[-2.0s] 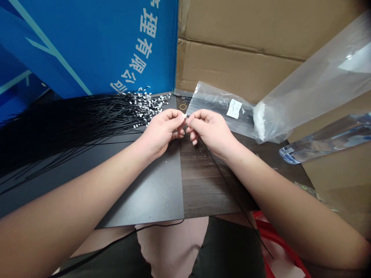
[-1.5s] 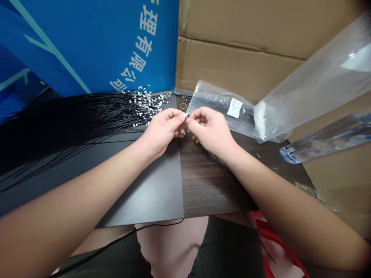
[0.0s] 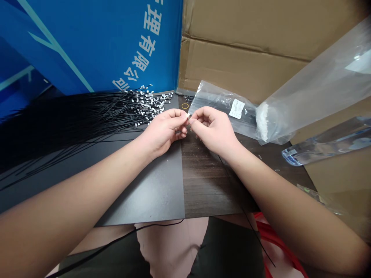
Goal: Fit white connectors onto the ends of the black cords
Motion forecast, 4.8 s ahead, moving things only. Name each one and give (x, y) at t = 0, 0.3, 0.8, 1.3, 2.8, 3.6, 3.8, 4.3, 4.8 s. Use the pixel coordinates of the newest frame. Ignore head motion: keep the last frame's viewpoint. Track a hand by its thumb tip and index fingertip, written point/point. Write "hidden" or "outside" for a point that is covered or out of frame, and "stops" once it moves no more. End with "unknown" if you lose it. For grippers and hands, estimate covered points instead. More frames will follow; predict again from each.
thin black cord: (233, 185) (233, 186) (235, 186) (234, 186) (228, 183) (226, 183) (224, 182) (221, 184) (205, 183)
left hand: (193, 118)/(186, 121) (193, 118)/(186, 121) (192, 119)/(185, 122) (191, 120)/(185, 122) (189, 118)/(185, 121) (186, 118)/(182, 121) (185, 119)/(181, 123) (189, 120)/(184, 126) (191, 121)/(188, 126)
right hand: (191, 123)/(194, 126) (192, 124)/(193, 127) (192, 125)/(192, 127) (192, 126)/(192, 127) (184, 121)/(189, 125) (182, 126)/(187, 128) (188, 119)/(188, 123) (190, 121)/(189, 124) (193, 116)/(194, 119)

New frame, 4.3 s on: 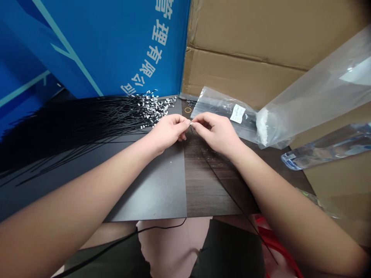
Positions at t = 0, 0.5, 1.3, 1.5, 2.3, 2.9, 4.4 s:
thin black cord: (222, 185) (207, 184) (201, 185) (200, 184) (200, 185) (200, 185) (190, 188)

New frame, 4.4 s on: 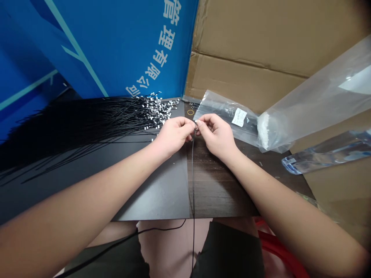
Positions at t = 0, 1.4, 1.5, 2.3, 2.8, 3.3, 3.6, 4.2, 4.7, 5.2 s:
thin black cord: (193, 189) (190, 189) (190, 189) (188, 190) (174, 190) (174, 190) (173, 191) (170, 191) stops
right hand: (197, 123)/(198, 126) (199, 121)/(199, 123) (199, 121)/(200, 123) (199, 122)/(199, 124) (198, 122)/(198, 124) (199, 123)/(198, 125) (199, 122)/(198, 123) (199, 123)/(197, 123) (200, 122)/(199, 122) (203, 119)/(201, 114)

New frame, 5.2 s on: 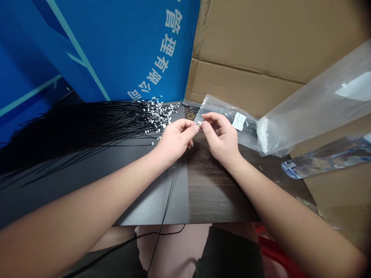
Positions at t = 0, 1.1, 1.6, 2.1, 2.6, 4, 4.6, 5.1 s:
thin black cord: (169, 193) (188, 119) hidden hidden hidden hidden hidden hidden
thin black cord: hidden hidden hidden hidden hidden (217, 164) (204, 190) (203, 189)
left hand: (200, 127)/(198, 132) (173, 124)/(168, 132) (154, 107)/(148, 102) (211, 158)/(203, 161) (213, 152)/(206, 157) (233, 196)/(229, 205) (209, 133)/(201, 137) (208, 132)/(202, 136)
right hand: (203, 123)/(202, 119) (220, 106)/(215, 114) (223, 117)/(222, 120) (198, 111)/(197, 113) (192, 113)/(193, 112) (201, 115)/(203, 119) (200, 119)/(202, 122) (200, 120)/(195, 123)

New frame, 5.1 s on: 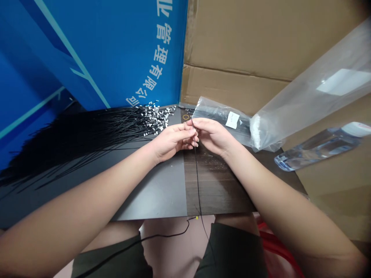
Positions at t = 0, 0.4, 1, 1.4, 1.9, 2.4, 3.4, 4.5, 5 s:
thin black cord: (198, 184) (194, 185) (194, 185) (195, 185) (220, 176) (220, 177) (207, 174) (210, 180) (211, 180)
left hand: (199, 131)/(195, 136) (201, 131)/(195, 135) (200, 133)/(192, 137) (197, 128)/(193, 132) (207, 135)/(208, 136) (209, 134)/(209, 136) (190, 131)/(186, 128) (190, 133)/(185, 125) (190, 132)/(184, 125)
right hand: (191, 122)/(189, 125) (192, 121)/(192, 124) (192, 121)/(193, 123) (196, 118)/(198, 120) (234, 104)/(233, 107) (235, 100)/(230, 104) (190, 128)/(192, 130) stops

